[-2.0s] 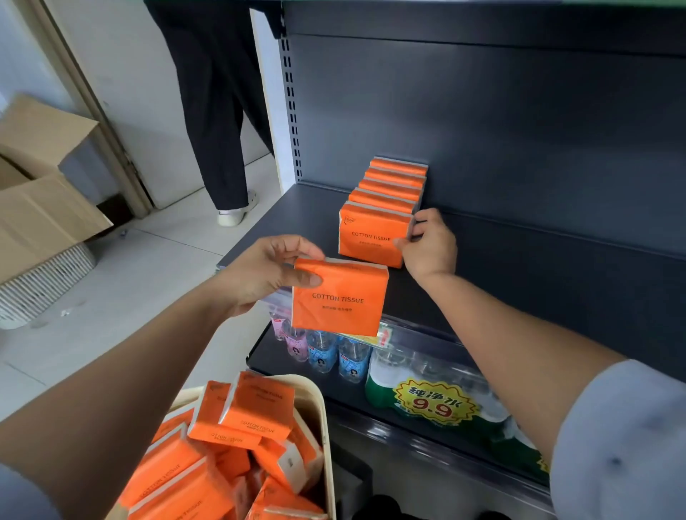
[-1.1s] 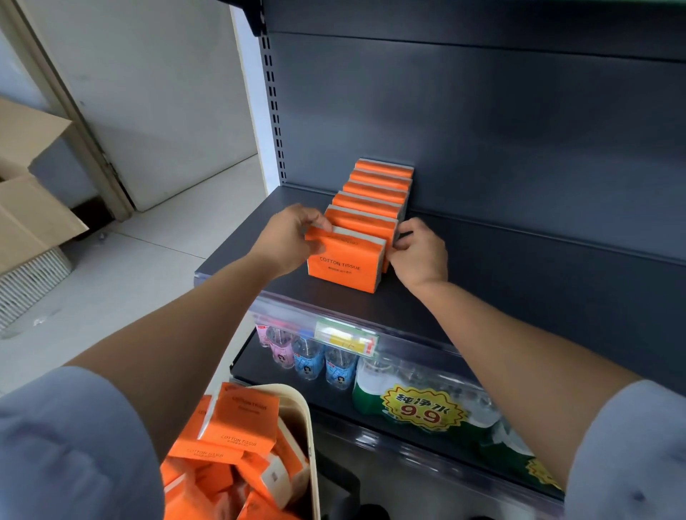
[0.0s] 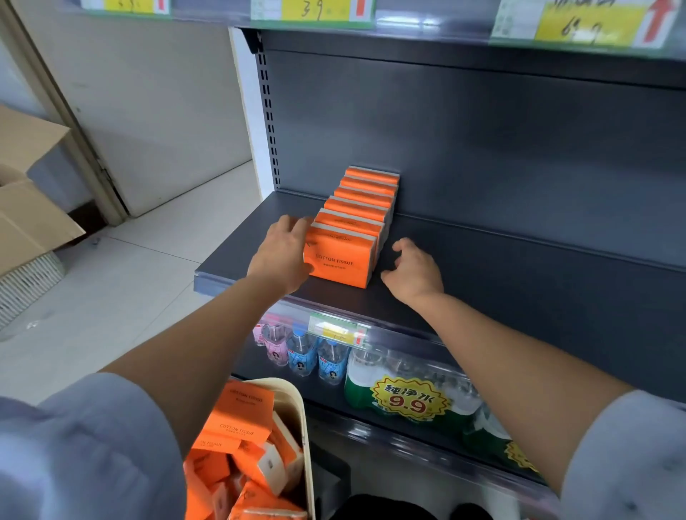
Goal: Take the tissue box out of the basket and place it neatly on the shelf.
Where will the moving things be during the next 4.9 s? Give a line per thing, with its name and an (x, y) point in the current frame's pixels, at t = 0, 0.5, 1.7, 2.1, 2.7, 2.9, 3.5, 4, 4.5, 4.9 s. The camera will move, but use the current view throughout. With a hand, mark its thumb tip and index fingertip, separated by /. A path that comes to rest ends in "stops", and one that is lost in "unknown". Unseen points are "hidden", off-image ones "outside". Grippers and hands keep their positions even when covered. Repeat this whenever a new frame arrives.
orange tissue pack: hidden hidden (189, 497) (188, 451) (215, 394) (230, 371) (277, 303) (314, 269) (329, 272) (330, 272)
orange tissue pack: hidden outside outside (219, 482) (255, 416) (268, 367) (360, 286) (426, 253) (427, 262) (432, 263)
left hand: (310, 266)/(309, 217) (234, 358)/(231, 310) outside/(158, 481) (163, 494)/(157, 456) (199, 392)/(194, 371) (207, 376)/(189, 352) (251, 310)/(241, 282) (294, 266)/(294, 234) (301, 264)/(312, 239) (294, 258)/(313, 241)
right hand: (386, 270)/(394, 244) (352, 337)/(354, 313) outside/(269, 492) (223, 483)/(243, 429) (261, 418)/(265, 394) (279, 355)/(294, 325) (383, 288)/(375, 249) (437, 254)/(455, 227) (437, 263)/(449, 235) (442, 263)/(450, 233)

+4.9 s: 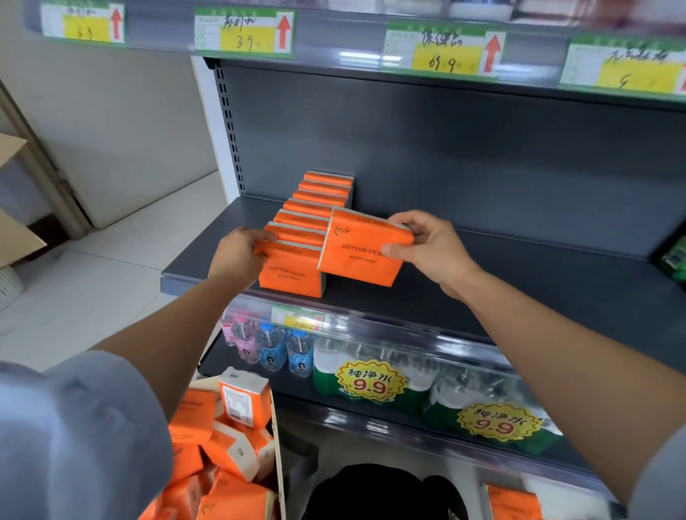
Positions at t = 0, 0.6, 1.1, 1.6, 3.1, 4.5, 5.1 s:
orange tissue pack: (292, 268) (306, 276) (295, 268) stops
orange tissue pack: (364, 248) (379, 253) (389, 231) (390, 213) (380, 203) stops
left hand: (254, 255)/(272, 239) (316, 251)/(321, 216) (353, 224)/(362, 205) (355, 203)/(363, 192) (353, 215)/(363, 192) (302, 241)/(305, 223) (181, 376)/(183, 348)
right hand: (380, 250)/(385, 224) (399, 252)/(408, 224) (405, 229)/(412, 206) (406, 210)/(415, 192) (407, 200)/(407, 182) (368, 267)/(373, 240) (253, 396)/(259, 368)

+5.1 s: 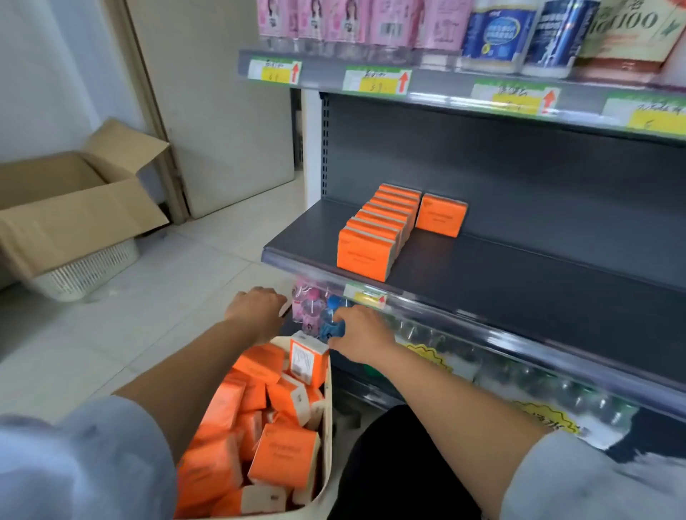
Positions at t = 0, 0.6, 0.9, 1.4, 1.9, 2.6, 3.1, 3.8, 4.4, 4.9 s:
orange tissue pack: (260, 361) (260, 361) (264, 358) (265, 359) (279, 356) (278, 346) (320, 280) (443, 233) (463, 235) (452, 228)
orange tissue pack: (222, 405) (222, 405) (222, 405) (222, 405) (218, 401) (241, 387) (278, 322) (395, 268) (439, 244) (446, 246)
left hand: (283, 313)/(283, 297) (245, 378)/(245, 350) (258, 355)/(238, 339) (242, 367)/(247, 344) (190, 405)/(194, 372) (227, 374)/(226, 356) (254, 319)/(259, 300) (367, 260)/(378, 242) (415, 235)/(423, 220) (424, 239)/(435, 223)
right hand: (333, 337)/(337, 321) (298, 373)/(300, 359) (289, 375)/(296, 367) (276, 346)/(289, 326) (284, 349)/(291, 332) (287, 335)/(295, 316) (335, 276)/(345, 260) (466, 228)/(479, 213) (483, 230)/(494, 219) (475, 229)/(477, 219)

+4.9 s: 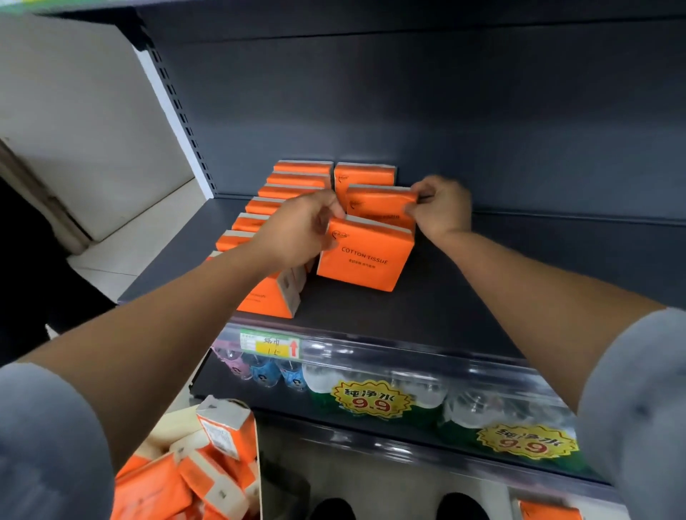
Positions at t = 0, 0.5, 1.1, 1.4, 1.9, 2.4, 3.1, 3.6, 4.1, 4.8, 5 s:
orange tissue pack: (382, 206) (364, 199) (359, 194) (361, 192) (364, 183) stops
orange tissue pack: (364, 253) (362, 250) (362, 242) (364, 237) (369, 216) (364, 216) (361, 211) stops
left hand: (332, 246)/(341, 221) (330, 245)/(338, 220) (326, 234)/(340, 205) (328, 224)/(343, 197) (333, 205)/(339, 179) (327, 198)/(336, 178) (298, 228)/(313, 188) (161, 376)/(168, 340) outside/(98, 504) outside outside
right hand: (408, 206)/(409, 190) (387, 198)/(390, 182) (389, 185)/(386, 178) (386, 184)/(388, 177) (406, 198)/(398, 195) (394, 207)/(394, 202) (373, 255)/(379, 234) (260, 406)/(264, 362) outside/(180, 494) outside outside

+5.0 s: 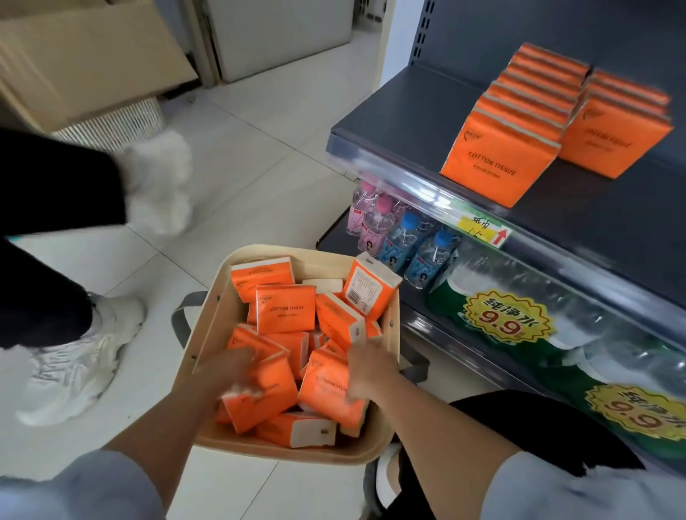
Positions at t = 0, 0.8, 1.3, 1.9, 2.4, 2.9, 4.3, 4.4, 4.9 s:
orange tissue pack: (333, 387) (454, 265) (660, 215) (685, 168) (640, 135) (630, 131) (620, 130) stops
orange tissue pack: (260, 392) (357, 263) (549, 210) (680, 174) (653, 171) (641, 169) (607, 167) stops
left hand: (264, 390)/(259, 357) (329, 266)/(326, 227) (478, 191)/(492, 155) (636, 154)/(650, 119) (621, 153)/(634, 123) (616, 150)/(628, 121) (580, 137)/(595, 114) (577, 136)/(592, 114) (578, 147)/(594, 121)
right hand: (351, 393)/(355, 362) (470, 263)/(483, 231) (681, 215)/outside outside (644, 154)/(655, 141) (638, 144)/(671, 109) (638, 175)/(653, 162) (637, 171)/(653, 162) (652, 176)/(682, 149)

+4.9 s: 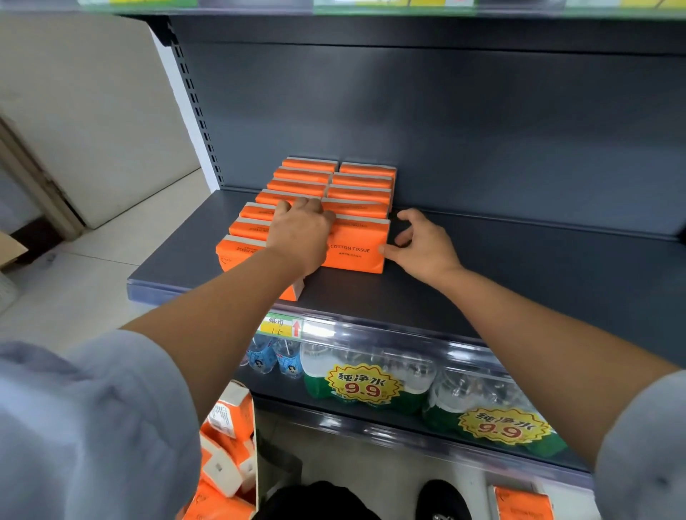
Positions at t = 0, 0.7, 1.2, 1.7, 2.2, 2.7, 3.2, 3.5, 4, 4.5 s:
orange tissue pack: (219, 465) (219, 465) (219, 465) (219, 465) (214, 456) (227, 390) (315, 305) (353, 271) (350, 266) (348, 255)
orange tissue pack: (141, 474) (141, 474) (141, 474) (141, 474) (146, 466) (120, 403) (195, 346) (258, 321) (293, 317) (311, 305)
left hand: (322, 238)/(328, 214) (172, 359)/(178, 320) (108, 490)/(111, 451) (118, 501)/(116, 449) (126, 475)/(118, 448) (99, 406)/(80, 382) (170, 346)/(149, 317) (231, 317)/(219, 286) (270, 310)/(259, 279) (285, 301)/(289, 263)
right hand: (379, 244)/(395, 216) (264, 379)/(274, 339) (190, 473)/(199, 437) (194, 482)/(202, 438) (203, 443)/(198, 426) (218, 394)/(231, 361) (337, 306)/(332, 272) (374, 271)/(373, 242) (371, 262)/(368, 237) (368, 258)/(371, 233)

